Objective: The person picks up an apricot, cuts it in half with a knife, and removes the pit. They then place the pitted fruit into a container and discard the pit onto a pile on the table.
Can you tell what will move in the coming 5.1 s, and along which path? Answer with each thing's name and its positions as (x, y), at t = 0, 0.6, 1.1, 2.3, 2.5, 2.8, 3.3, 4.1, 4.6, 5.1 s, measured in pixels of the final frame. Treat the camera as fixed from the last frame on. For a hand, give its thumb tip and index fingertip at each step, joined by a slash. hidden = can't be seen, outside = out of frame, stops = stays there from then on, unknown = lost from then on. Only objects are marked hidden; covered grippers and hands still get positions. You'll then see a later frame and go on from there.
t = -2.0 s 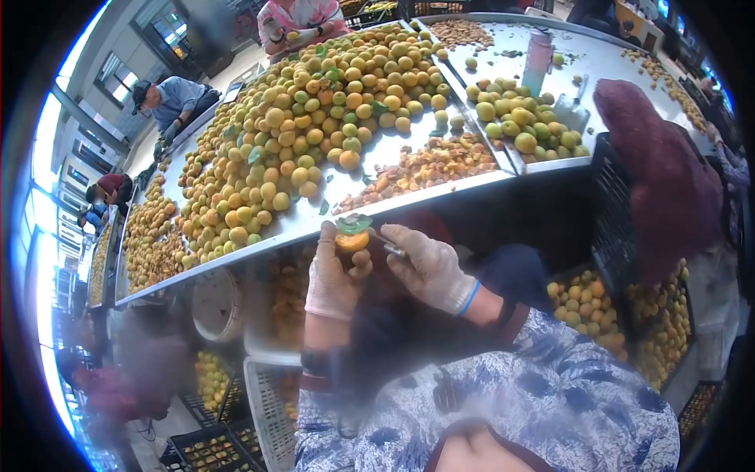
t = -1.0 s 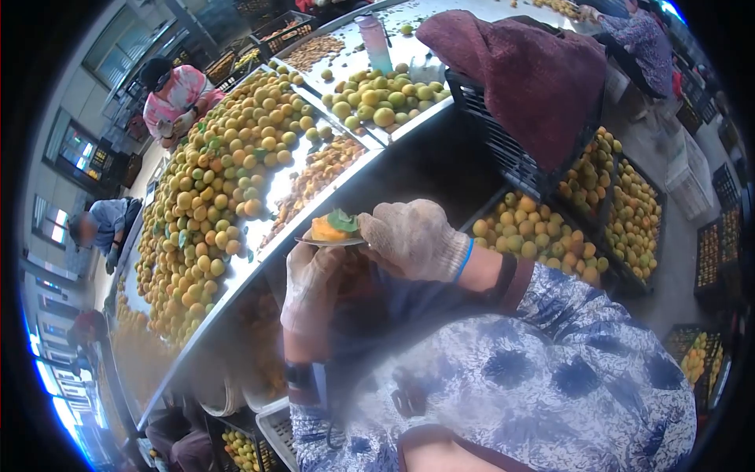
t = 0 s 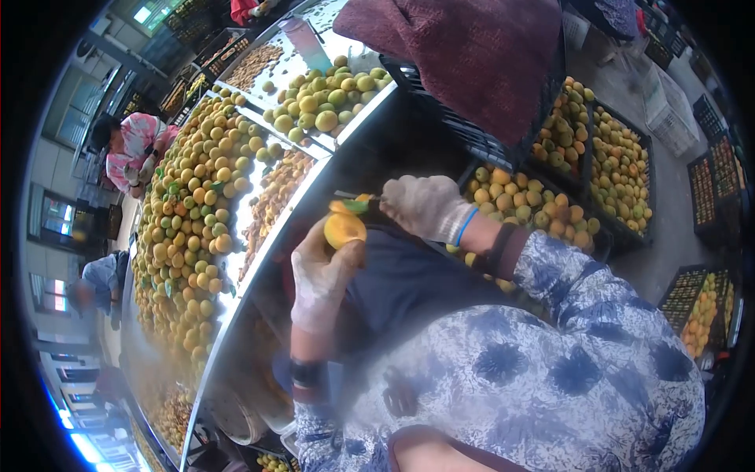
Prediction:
curved knife with red handle: (368, 198) (359, 226) (369, 222) (332, 162) (298, 169) (261, 260) (265, 232) (234, 210) (218, 243) (210, 284)
apricot with leaf: (344, 230) (342, 215) (351, 224) (292, 261) (284, 279) (258, 291) (264, 302) (291, 302) (295, 307) (280, 308)
left hand: (354, 244)/(349, 216) (344, 231)/(352, 208) (350, 237)/(362, 221) (302, 269)/(286, 237) (289, 284)/(274, 256) (268, 300)/(257, 272) (247, 305)/(261, 281) (272, 297)/(298, 277) (283, 299)/(284, 280) (264, 302)/(281, 287)
right hand: (388, 204)/(399, 195) (373, 226)/(382, 216) (383, 216)/(393, 212) (308, 180)/(312, 198) (279, 186)/(283, 212) (270, 272)/(277, 278) (251, 240)/(249, 237) (210, 223)/(202, 228) (201, 276)/(194, 263) (203, 300)/(190, 296)

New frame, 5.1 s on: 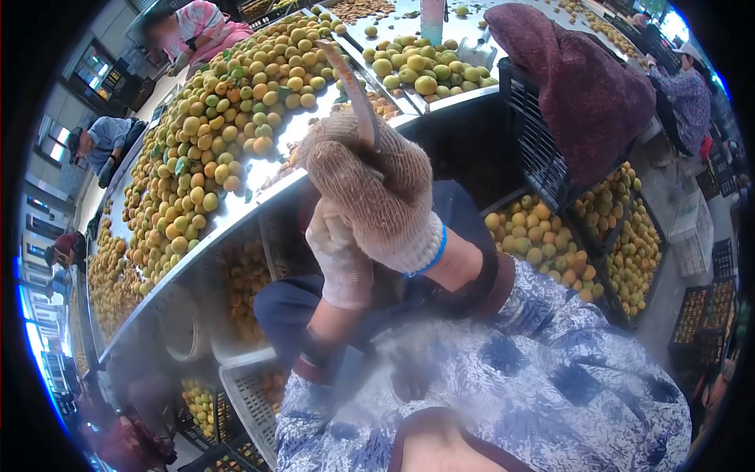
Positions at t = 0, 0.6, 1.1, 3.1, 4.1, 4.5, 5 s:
curved knife with red handle: (366, 127) (406, 118) (298, 217) (339, 237) (363, 184) (316, 179) (311, 105)
apricot with leaf: (346, 217) (322, 212) (295, 193) hidden hidden hidden hidden
left hand: (343, 200)/(353, 198) (284, 187)/(333, 189) (281, 203)/(291, 178) (274, 412)/(272, 403) (231, 369)/(233, 356) (202, 311)/(208, 302) (249, 148)/(243, 162)
right hand: (338, 140)/(321, 128) (382, 99)/(371, 113) (305, 220)/(304, 206) (304, 191)/(309, 206) (349, 147)/(350, 160) (303, 157)/(303, 167) (304, 115)/(308, 118)

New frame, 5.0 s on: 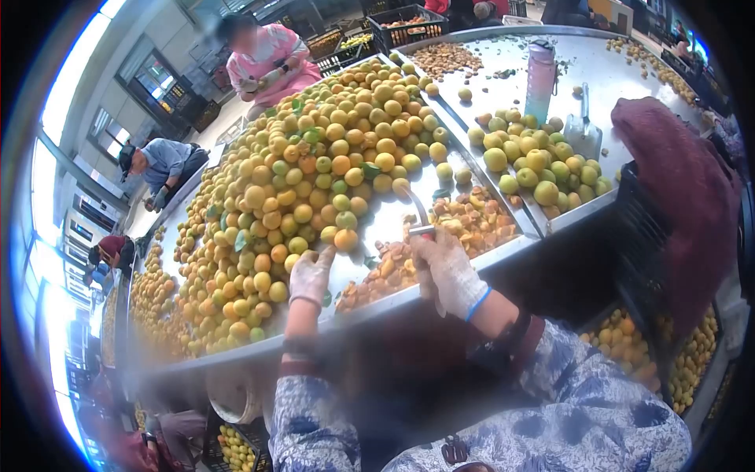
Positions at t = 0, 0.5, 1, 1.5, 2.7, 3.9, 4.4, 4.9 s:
curved knife with red handle: (422, 229) (421, 238) (374, 293) (357, 304) (357, 307) (346, 318) (362, 314) (372, 300)
yellow-orange apricot: (321, 250) (367, 242) (363, 305) (342, 311) (334, 304) (326, 307) (341, 305) (367, 306)
left hand: (330, 250)/(321, 260) (357, 236)/(369, 232) (339, 296)/(366, 284) (322, 304)/(341, 296) (303, 304)/(332, 285) (298, 304)/(329, 287) (321, 300)/(343, 292) (380, 310)/(369, 303)
right hand: (414, 243)/(417, 245) (411, 247)/(411, 248) (385, 313)/(382, 269) (364, 318)/(365, 272) (358, 322)/(368, 283) (353, 329)/(356, 288) (365, 324)/(366, 280) (376, 318)/(371, 303)

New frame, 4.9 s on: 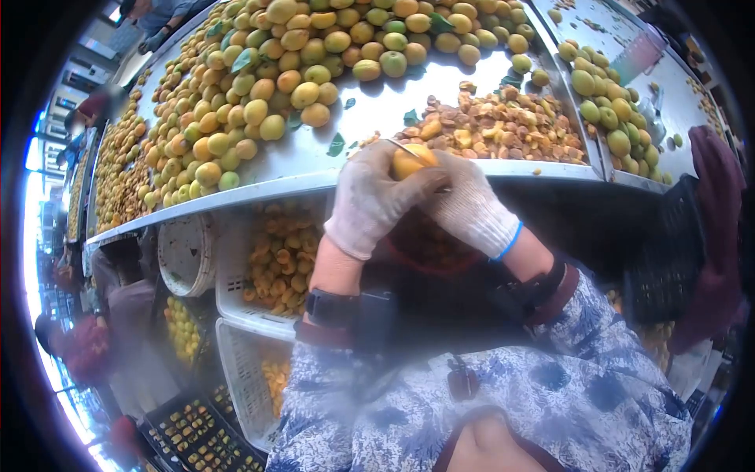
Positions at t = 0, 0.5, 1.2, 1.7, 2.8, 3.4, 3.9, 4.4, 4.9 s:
curved knife with red handle: (419, 158) (417, 162) (443, 150) (428, 150) (546, 115) (480, 173) (416, 171) (507, 90) (515, 96)
yellow-orange apricot: (413, 163) (415, 157) (415, 156) (384, 157) (453, 213) (454, 222) (405, 177) (362, 141) (327, 114)
apricot half: hidden hidden (421, 128) (410, 150) (408, 113) (408, 113) (408, 113) (408, 113) (357, 113)
left hand: (434, 173)/(413, 160) (410, 143)/(419, 148) (428, 156)/(416, 125) (347, 118)/(393, 130) (449, 160)/(447, 164) (465, 181)/(472, 172) (374, 121)/(413, 134) (396, 109)/(378, 111) (351, 111)/(332, 111)
right hand: (418, 184)/(414, 162) (430, 175)/(424, 147) (424, 169)/(422, 166) (427, 170)/(434, 152) (543, 90)/(512, 110) (516, 98)/(512, 111) (420, 173)/(421, 158) (496, 100)/(503, 95) (512, 101)/(518, 98)

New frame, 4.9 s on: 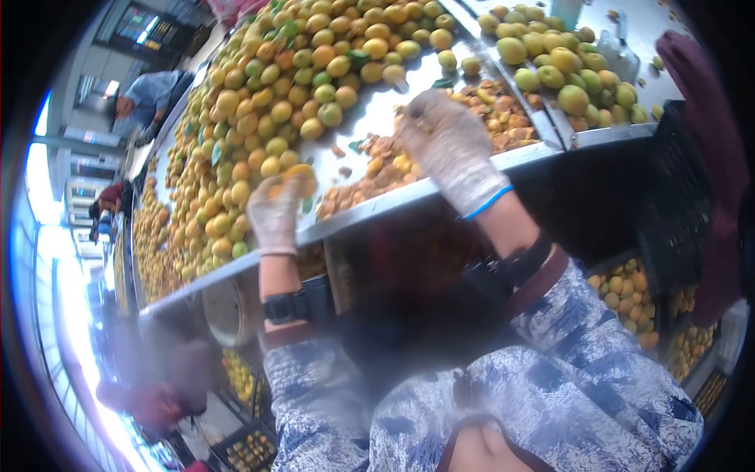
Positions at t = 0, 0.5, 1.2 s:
curved knife with red handle: (408, 116) (449, 178) (428, 158)
yellow-orange apricot: (278, 189) (290, 393) hidden
apricot half: (301, 179) (290, 391) hidden
left hand: (294, 181)/(284, 183) (288, 392)/(283, 389) (257, 372)/(263, 370)

